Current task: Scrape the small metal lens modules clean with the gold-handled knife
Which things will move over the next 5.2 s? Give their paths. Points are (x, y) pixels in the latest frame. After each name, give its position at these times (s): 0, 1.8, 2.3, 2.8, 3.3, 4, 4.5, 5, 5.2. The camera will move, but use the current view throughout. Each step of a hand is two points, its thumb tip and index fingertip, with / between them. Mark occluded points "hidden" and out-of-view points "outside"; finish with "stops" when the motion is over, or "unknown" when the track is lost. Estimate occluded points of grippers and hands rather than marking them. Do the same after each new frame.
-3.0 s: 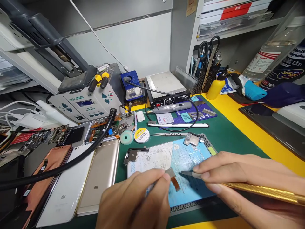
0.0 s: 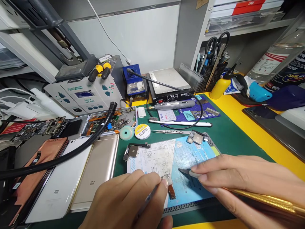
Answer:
gold-handled craft knife: (248, 195) (248, 194) (248, 194) (248, 194) (247, 186) (250, 187) (259, 183) (243, 146) (238, 140)
right hand: (219, 185)/(204, 188) (216, 186)/(204, 190) (217, 183)/(206, 188) (216, 187)/(207, 193) (218, 181)/(208, 187) (214, 179)/(206, 187) (218, 180)/(211, 185) (213, 158)/(206, 158) (215, 146)/(208, 150)

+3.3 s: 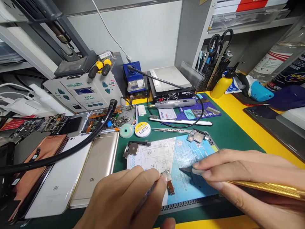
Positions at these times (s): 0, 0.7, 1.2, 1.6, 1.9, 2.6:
gold-handled craft knife: (248, 184) (252, 185) (261, 181) (245, 145) (240, 138) (259, 149)
left hand: (155, 202)/(166, 183) (155, 198)/(166, 182) (154, 191)/(164, 176) (148, 175)/(157, 168) (153, 172)/(163, 171) (203, 185)/(211, 192)
right hand: (218, 179)/(209, 185) (215, 177)/(207, 185) (218, 179)/(211, 183) (214, 157)/(206, 156) (216, 144)/(209, 148) (237, 156)/(221, 162)

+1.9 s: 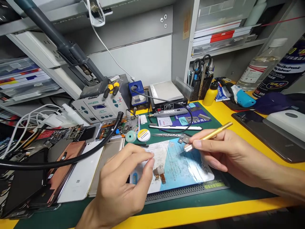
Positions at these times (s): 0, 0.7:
gold-handled craft knife: (208, 137) (215, 142)
left hand: (148, 164)/(154, 161) (180, 169)/(185, 173)
right hand: (191, 141)/(190, 146) (198, 147)/(195, 154)

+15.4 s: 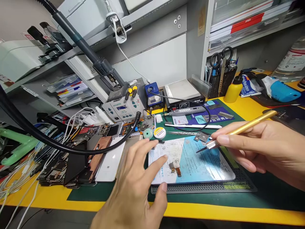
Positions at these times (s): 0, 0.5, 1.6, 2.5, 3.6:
left hand: (157, 183)/(169, 161) (161, 171)/(172, 152) (157, 166)/(167, 149) (158, 168)/(167, 150) (174, 174)/(176, 167)
right hand: (216, 138)/(216, 149) (223, 141)/(215, 145) (220, 139)/(215, 147) (220, 139)/(214, 147) (223, 139)/(219, 149)

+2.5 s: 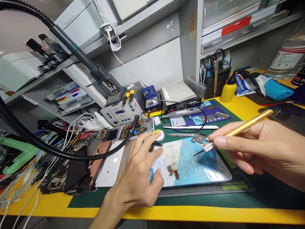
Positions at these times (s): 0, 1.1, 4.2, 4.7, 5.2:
gold-handled craft knife: (234, 132) (234, 131) (223, 132) (220, 131) (214, 135)
small metal lens module with orange flex cables: (173, 169) (173, 169) (175, 159) (177, 160) (182, 157)
left hand: (156, 171)/(165, 153) (172, 177)/(174, 169) (171, 179)/(174, 173) (177, 163)/(178, 163) (178, 163)/(182, 159)
right hand: (214, 140)/(210, 148) (216, 141)/(214, 150) (205, 141)/(220, 159) (205, 142)/(230, 163) (201, 145)/(202, 150)

